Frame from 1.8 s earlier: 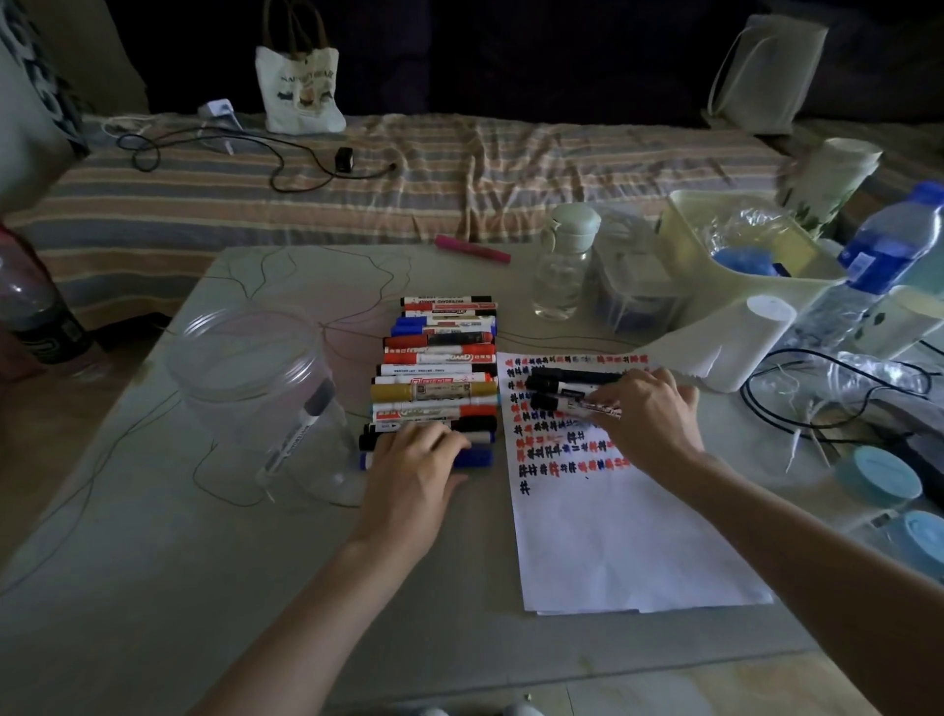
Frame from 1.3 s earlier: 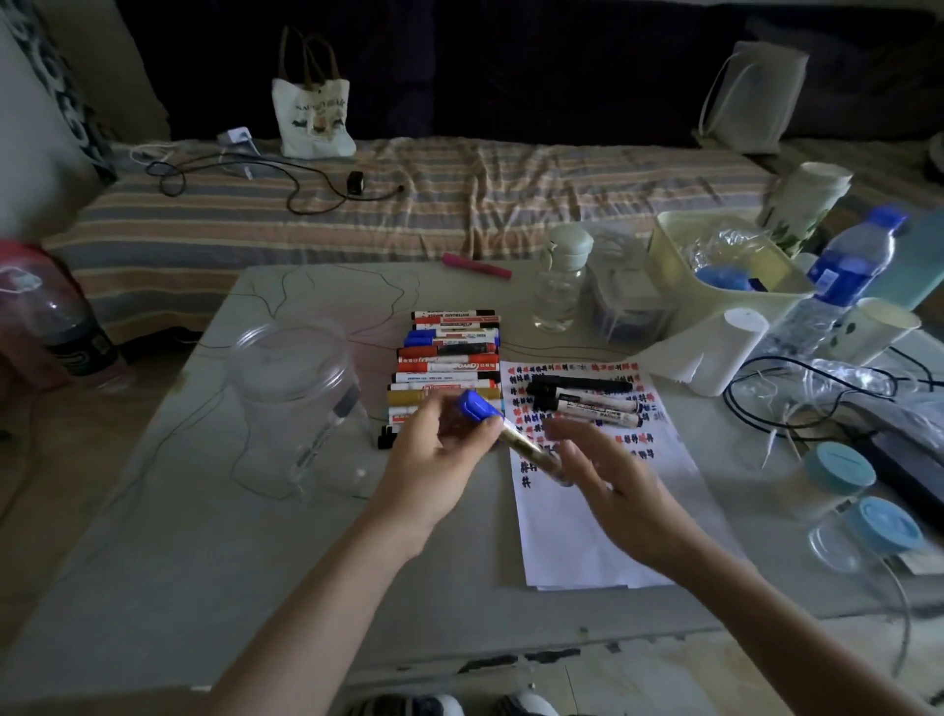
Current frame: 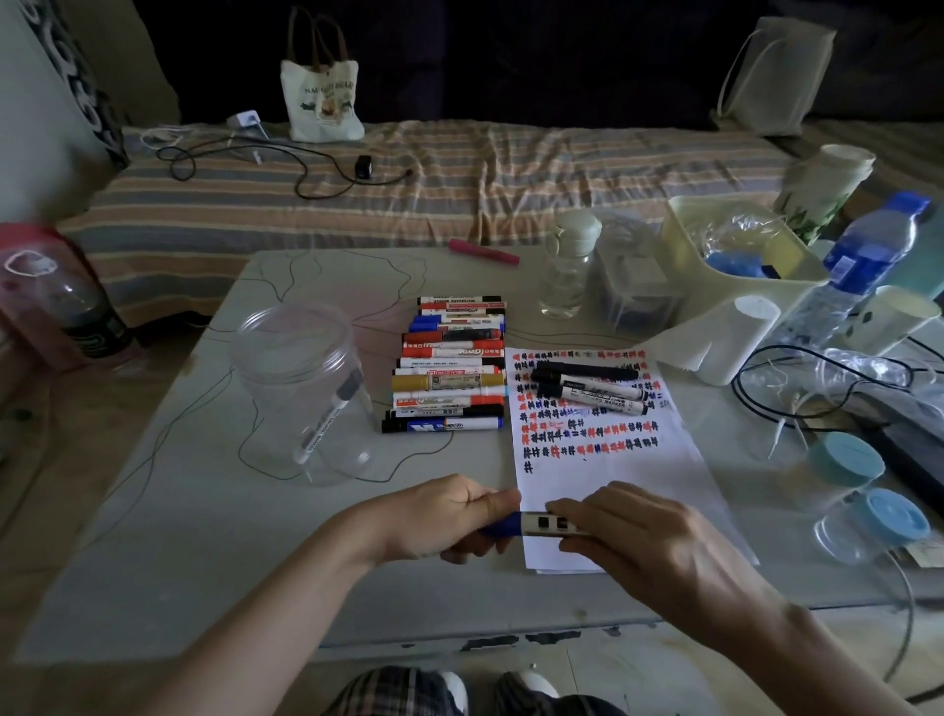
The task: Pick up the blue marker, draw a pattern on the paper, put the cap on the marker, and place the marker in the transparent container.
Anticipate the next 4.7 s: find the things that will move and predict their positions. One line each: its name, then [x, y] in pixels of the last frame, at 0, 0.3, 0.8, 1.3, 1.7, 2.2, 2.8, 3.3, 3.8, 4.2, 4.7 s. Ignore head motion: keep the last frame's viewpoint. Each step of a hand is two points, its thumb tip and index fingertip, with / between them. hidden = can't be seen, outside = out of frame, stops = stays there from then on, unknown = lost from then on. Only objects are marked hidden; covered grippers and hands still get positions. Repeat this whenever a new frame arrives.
cream marker with blue end: [549, 524] [555, 514] [550, 529] [548, 504] [535, 491] [584, 498] [621, 434] [592, 439] stops
blue marker cap: [503, 524] [512, 513] [508, 523] [521, 472] [509, 457] [491, 457] [499, 482] [498, 473] [492, 479] stops
left hand: [523, 486]/[504, 546] [532, 487]/[518, 530] [531, 530]/[511, 556] [513, 454]/[536, 458] [509, 451]/[542, 465] [498, 456]/[504, 442] [502, 488]/[500, 473] [516, 495]/[529, 477] [518, 496]/[529, 486] stops
right hand: [565, 536]/[556, 505] [567, 527]/[553, 499] [567, 538]/[552, 505] [551, 512]/[547, 515] [527, 474]/[522, 516] [582, 490]/[561, 459] [582, 424]/[577, 459] [552, 444]/[556, 466] stops

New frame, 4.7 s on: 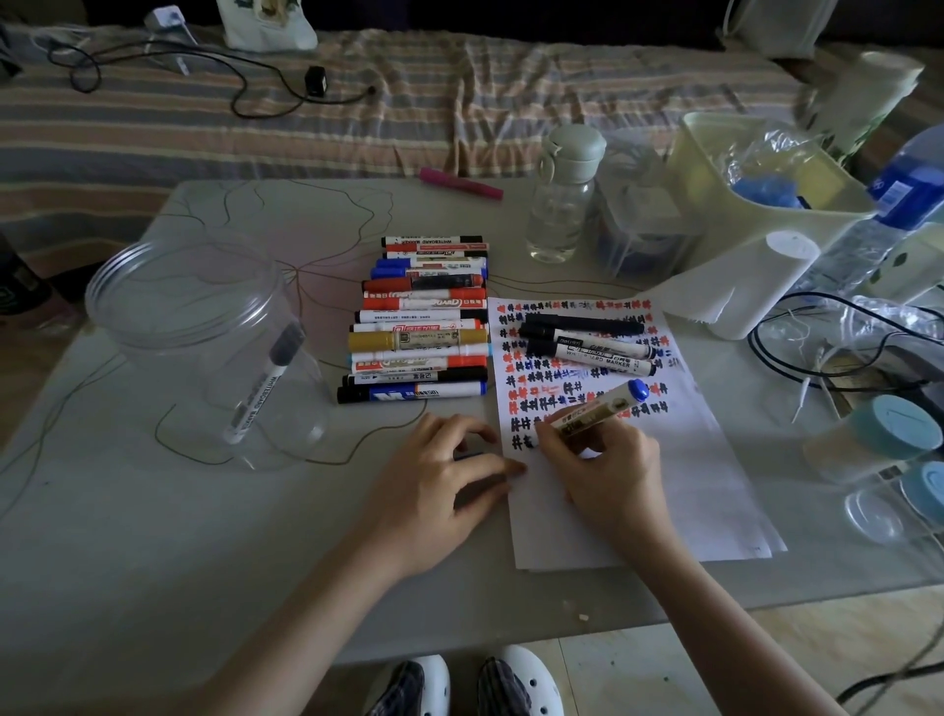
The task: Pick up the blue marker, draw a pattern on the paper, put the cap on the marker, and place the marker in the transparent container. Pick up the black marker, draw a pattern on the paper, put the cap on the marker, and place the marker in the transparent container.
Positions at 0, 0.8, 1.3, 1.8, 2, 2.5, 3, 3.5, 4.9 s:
cream marker with blue end: [592, 413] [626, 395] [585, 450] [547, 471] [551, 452] [409, 437] [58, 184] [246, 389] [265, 393]
blue marker cap: [472, 458] [456, 437] [456, 444] [465, 453] [466, 441] [385, 371] outside [267, 334] [284, 346]
slim black marker: [416, 376] [416, 376] [416, 376] [416, 376] [416, 376] [416, 376] [416, 376] [416, 376] [608, 469]
left hand: [506, 477]/[519, 464] [468, 451]/[475, 419] [465, 475]/[464, 436] [479, 483]/[474, 454] [479, 477]/[476, 441] [355, 419]/[332, 362] outside [240, 266]/[217, 255] [547, 485]/[549, 472]
right hand: [544, 421]/[556, 447] [579, 379]/[569, 386] [544, 427]/[534, 462] [517, 445]/[523, 472] [509, 428]/[524, 469] [452, 493]/[461, 482] [305, 343]/[309, 326] [460, 406]/[450, 401] [549, 453]/[564, 493]

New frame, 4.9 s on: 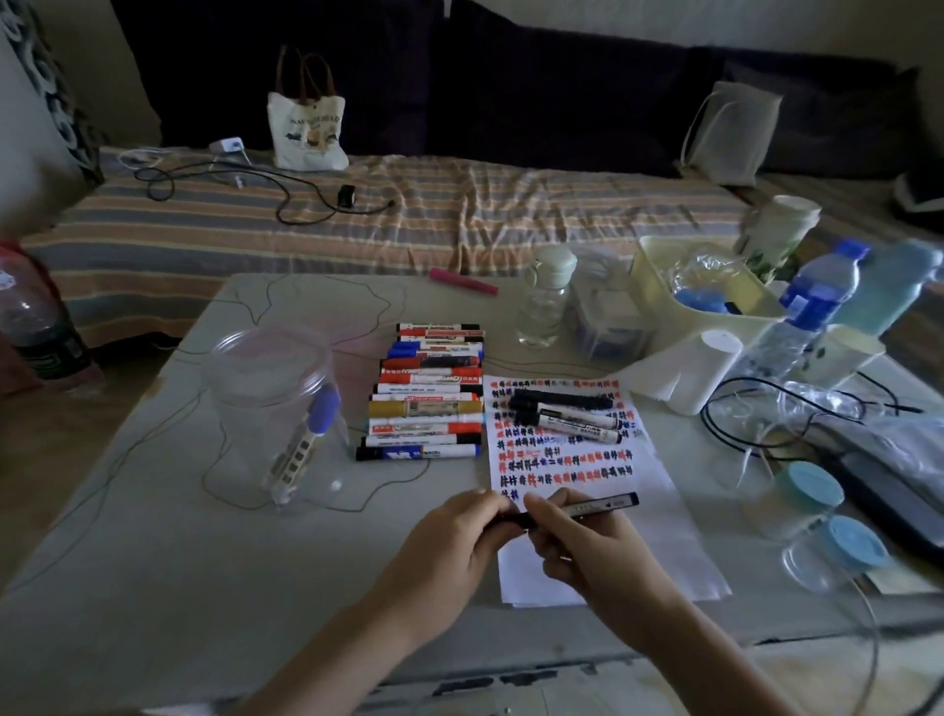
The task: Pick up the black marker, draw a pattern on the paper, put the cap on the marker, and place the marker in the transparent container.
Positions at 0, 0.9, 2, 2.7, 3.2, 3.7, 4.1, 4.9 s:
slim black marker: [572, 511] [592, 471] [580, 469] [579, 469] [594, 459] [589, 506] [558, 516] [506, 518]
slim black marker cap: [513, 521] [481, 496] [480, 501] [480, 501] [478, 491] [467, 505] [467, 520] [438, 515]
left hand: [524, 521]/[527, 514] [490, 506]/[494, 487] [497, 508]/[496, 487] [498, 508]/[495, 488] [491, 495]/[488, 489] [475, 513]/[486, 504] [482, 527]/[497, 513] [451, 526]/[461, 496]
right hand: [526, 496]/[538, 528] [552, 464]/[548, 469] [536, 480]/[541, 490] [537, 476]/[545, 492] [548, 462]/[548, 470] [549, 487]/[537, 504] [533, 494]/[528, 523] [533, 494]/[517, 507]

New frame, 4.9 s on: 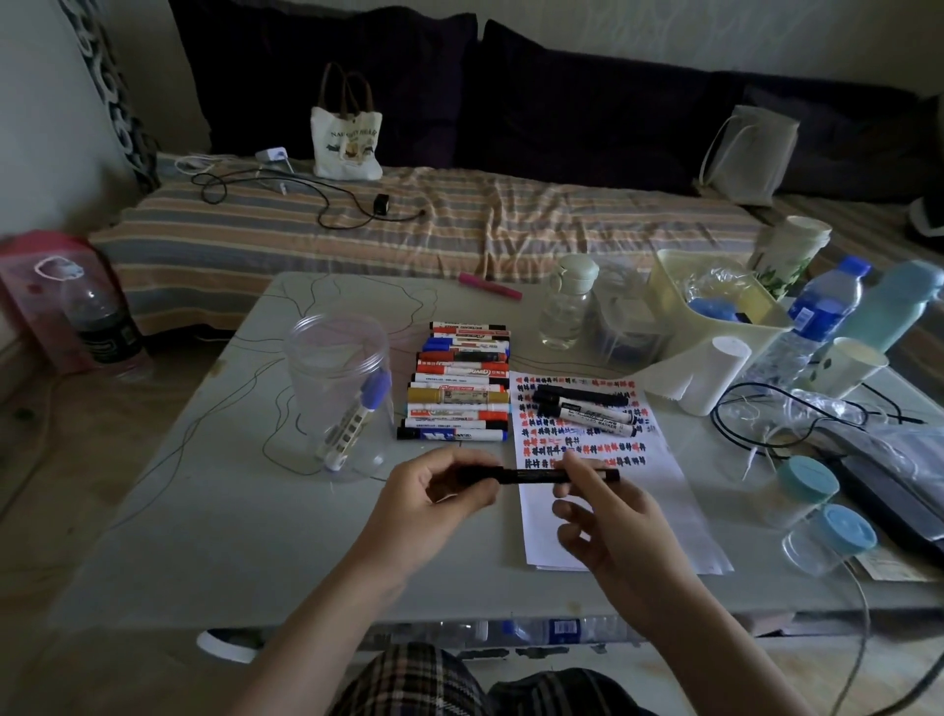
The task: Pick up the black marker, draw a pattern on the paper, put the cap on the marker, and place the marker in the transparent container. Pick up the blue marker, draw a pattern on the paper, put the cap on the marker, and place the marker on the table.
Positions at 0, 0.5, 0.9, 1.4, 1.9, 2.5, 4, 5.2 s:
slim black marker: [540, 475] [411, 396] [310, 318] [345, 380] [372, 427] stops
slim black marker cap: [481, 474] [383, 365] [282, 266] hidden hidden hidden hidden hidden
blue and white marker: [451, 434] [451, 434] [451, 434] [451, 434] [453, 440] [547, 474] [619, 450] [614, 456]
black marker cap: [407, 433] [407, 433] [407, 433] [407, 433] [407, 433] [495, 471] [511, 481] [511, 477]
left hand: [491, 484]/[501, 459] [401, 369]/[385, 354] [300, 270]/[285, 253] [455, 381]/[456, 377] [448, 484]/[447, 481] [518, 470]/[520, 463] [524, 484]/[525, 470] [525, 480]/[523, 469]
right hand: [563, 457]/[548, 471] [438, 437]/[442, 427] [461, 425]/[454, 420] [506, 439]/[494, 431] [469, 463]/[479, 445] [576, 466]/[569, 495] [566, 456]/[571, 460] [566, 461]/[580, 482]

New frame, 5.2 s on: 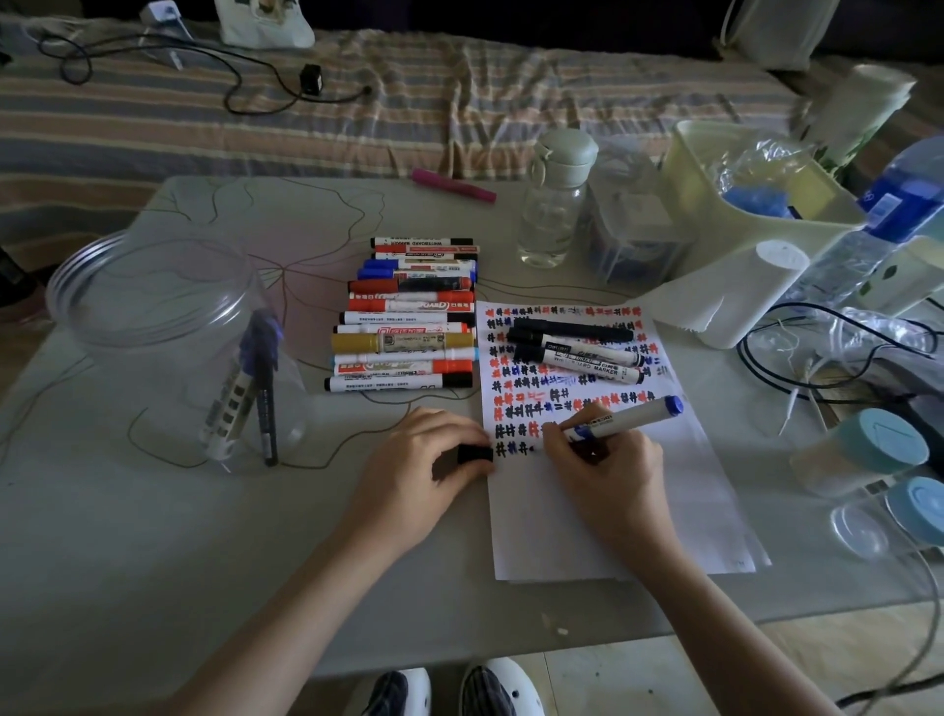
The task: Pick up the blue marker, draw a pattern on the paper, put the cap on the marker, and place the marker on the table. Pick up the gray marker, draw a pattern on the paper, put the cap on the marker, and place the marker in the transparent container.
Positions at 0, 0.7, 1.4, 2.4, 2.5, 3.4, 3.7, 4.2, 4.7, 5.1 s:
blue and white marker: [617, 422] [646, 400] [570, 448] [528, 460] [559, 414] [593, 380] stops
black marker cap: [475, 453] [463, 452] [465, 461] [460, 438] [500, 397] [538, 368] stops
gray marker with black end: [398, 381] [398, 381] [398, 381] [398, 381] [404, 383] [489, 427] [553, 468] [593, 489] [556, 529] [582, 519]
short black marker cap: [457, 379] [457, 379] [457, 379] [457, 379] [457, 381] [424, 398] [463, 468] [490, 495] [492, 467] [362, 412]
left hand: [493, 459]/[493, 440] [470, 457]/[476, 435] [467, 470]/[481, 454] [472, 454]/[470, 419] [419, 429]/[425, 377] [492, 438]/[486, 425] [464, 485]/[478, 466] [490, 500]/[515, 493] [493, 454]/[510, 467] [373, 391]/[388, 432]
right hand: [551, 428]/[569, 454] [568, 403]/[568, 413] [510, 440]/[509, 471] [528, 463]/[528, 469] [560, 417]/[556, 411] [556, 450]/[537, 479] [613, 452]/[606, 499] [543, 482]/[550, 515] [537, 520]/[512, 534] [567, 535]/[563, 529]

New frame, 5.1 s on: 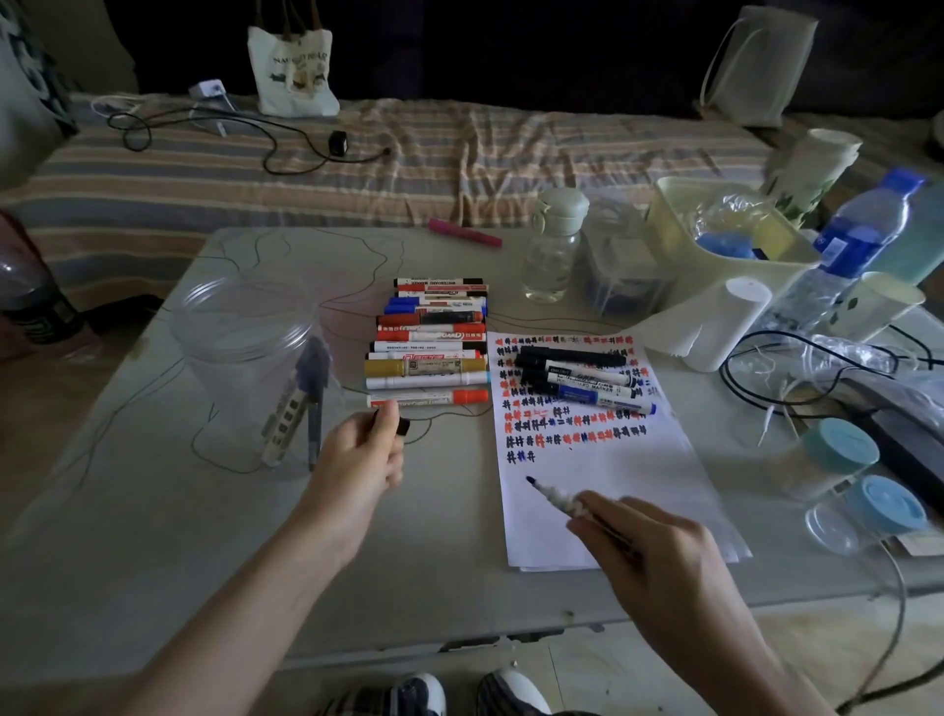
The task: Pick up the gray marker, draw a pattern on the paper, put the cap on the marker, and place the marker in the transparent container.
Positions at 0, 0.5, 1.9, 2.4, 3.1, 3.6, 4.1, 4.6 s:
gray marker with black end: [583, 514] [651, 424] [602, 421] [602, 421] [645, 400] [614, 485] [568, 484] [560, 469]
short black marker cap: [392, 424] [476, 445] [486, 449] [487, 448] [486, 443] [473, 491] [478, 493] [475, 464]
left hand: [405, 403]/[417, 438] [488, 450]/[490, 442] [495, 451]/[498, 438] [496, 449]/[498, 438] [490, 446]/[496, 437] [475, 504]/[479, 488] [475, 491]/[490, 486] [479, 467]/[490, 456]
right hand: [569, 521]/[566, 516] [626, 445]/[604, 409] [552, 440]/[559, 457] [553, 440]/[561, 460] [581, 408]/[577, 423] [562, 457]/[545, 477] [520, 468]/[512, 506] [518, 462]/[508, 472]

